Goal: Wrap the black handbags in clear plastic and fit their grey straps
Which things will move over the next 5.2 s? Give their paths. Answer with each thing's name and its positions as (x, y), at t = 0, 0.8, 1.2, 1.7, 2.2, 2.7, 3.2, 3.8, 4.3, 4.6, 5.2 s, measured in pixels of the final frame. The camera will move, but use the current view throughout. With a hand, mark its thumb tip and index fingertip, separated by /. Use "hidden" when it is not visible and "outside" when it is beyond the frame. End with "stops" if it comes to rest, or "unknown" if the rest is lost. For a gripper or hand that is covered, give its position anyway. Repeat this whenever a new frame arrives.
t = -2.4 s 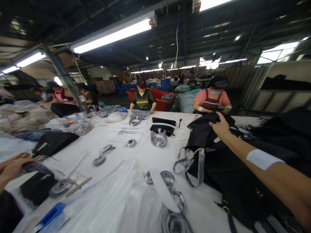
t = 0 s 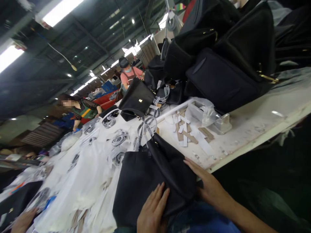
black handbag with grey handles: (153, 181) (161, 179) (160, 172) (154, 170) (153, 156) (158, 155) (153, 154) (152, 158) (165, 159) (155, 159) (152, 158)
left hand: (162, 206)/(167, 188) (156, 142)/(150, 149) (153, 148)/(151, 152) (144, 125)/(147, 131) (148, 122)/(148, 129) (159, 121)/(157, 128) (160, 123)/(161, 128) (171, 129)/(167, 134) (180, 132)/(177, 134) (167, 132)/(170, 129) unknown
right hand: (192, 180)/(184, 162) (168, 152)/(166, 145) (170, 148)/(165, 139) (159, 152)/(155, 142) (179, 156)/(178, 144) (179, 162)/(180, 153) (174, 153)/(176, 146) (176, 155)/(176, 152) (172, 157)/(171, 142) (168, 158)/(171, 149) (172, 161)/(172, 149)

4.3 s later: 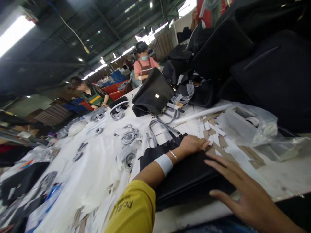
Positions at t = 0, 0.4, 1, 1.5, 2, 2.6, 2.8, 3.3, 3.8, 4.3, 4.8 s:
black handbag with grey handles: (185, 173) (179, 178) (176, 175) (165, 188) (151, 171) (153, 172) (159, 172) (155, 172) (153, 176) (157, 180) (163, 181)
left hand: (209, 144)/(202, 145) (196, 144)/(201, 140) unknown
right hand: (212, 186)/(209, 163) (206, 186)/(206, 171) (213, 194)/(210, 173) (155, 167)/(148, 164) (138, 166)/(144, 161) (151, 146)/(155, 142) (152, 145)/(154, 142) (149, 154)/(147, 153) (147, 157)/(148, 154) (152, 153)/(155, 152) (153, 154)/(161, 152)

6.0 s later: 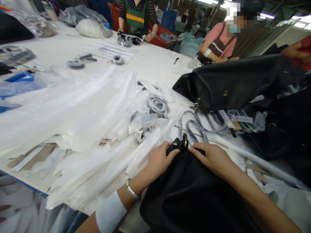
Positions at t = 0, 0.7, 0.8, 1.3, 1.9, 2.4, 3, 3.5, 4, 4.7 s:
black handbag with grey handles: (194, 194) (201, 199) (200, 194) (201, 198) (211, 207) (222, 221) outside (215, 229) (204, 211) (204, 207)
left hand: (177, 149)/(172, 149) (175, 154)/(174, 141) (175, 153)/(174, 141) (153, 186)/(157, 169) (163, 198)/(159, 173) (161, 195)/(156, 175) (165, 214)/(158, 181) (166, 216)/(158, 182) (164, 195)/(158, 175) (168, 180)/(157, 175)
right hand: (189, 148)/(190, 152) (175, 180)/(172, 168) (171, 168)/(172, 166) (160, 171)/(166, 163) (171, 147)/(174, 144) outside outside outside (249, 221)/outside outside/(242, 221)

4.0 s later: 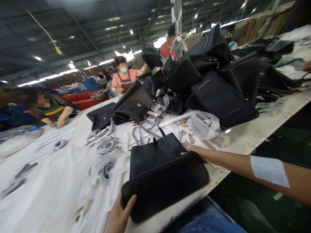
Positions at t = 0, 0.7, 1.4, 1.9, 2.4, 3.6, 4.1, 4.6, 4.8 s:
black handbag with grey handles: (163, 175) (166, 172) (169, 177) (170, 174) (169, 177) hidden (163, 168) (172, 178) (171, 180)
long white foam sheet: hidden hidden hidden hidden hidden hidden outside (29, 57) (131, 147)
left hand: (134, 194)/(132, 188) (137, 183)/(136, 189) (157, 185)/(156, 170) (173, 189)/(166, 170) (175, 189)/(167, 168) unknown
right hand: (180, 154)/(188, 158) (188, 160)/(188, 156) (186, 157)/(186, 152) (184, 154)/(183, 151) (188, 159)/(186, 152) (107, 210)/(100, 218) outside (116, 142)/(100, 106) (146, 157)/(138, 146)

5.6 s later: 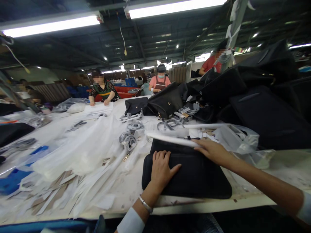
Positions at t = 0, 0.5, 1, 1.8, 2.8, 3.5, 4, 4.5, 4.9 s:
black handbag with grey handles: (186, 170) (185, 171) (182, 167) (186, 171) (180, 169) (181, 165) (180, 167) (179, 162) (178, 138)
left hand: (180, 165)/(171, 153) (180, 165)/(172, 151) (177, 164)/(172, 152) (145, 161)/(144, 154) (151, 158)/(146, 154) (184, 167)/(183, 158) (184, 167)/(182, 157) (184, 162)/(179, 152) (173, 139)/(171, 130)
right hand: (195, 148)/(190, 142) (192, 162)/(193, 164) (185, 162)/(186, 160) (185, 166)/(185, 161) (207, 165)/(206, 152) (212, 163)/(210, 154) (230, 187)/(227, 182) (195, 164)/(189, 158) (181, 147)/(176, 128)

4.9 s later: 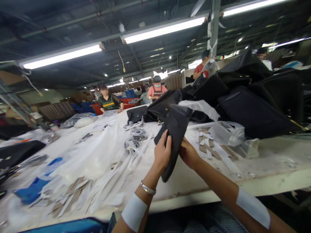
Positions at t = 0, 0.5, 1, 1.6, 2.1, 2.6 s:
black handbag with grey handles: (173, 136) (170, 146) (177, 162) (182, 166) (181, 163) (175, 165)
right hand: (176, 143)/(171, 128) (167, 152)/(155, 143) (174, 171)/(162, 163) (172, 175)/(163, 165) (173, 174)/(163, 165) (205, 162)/(200, 158)

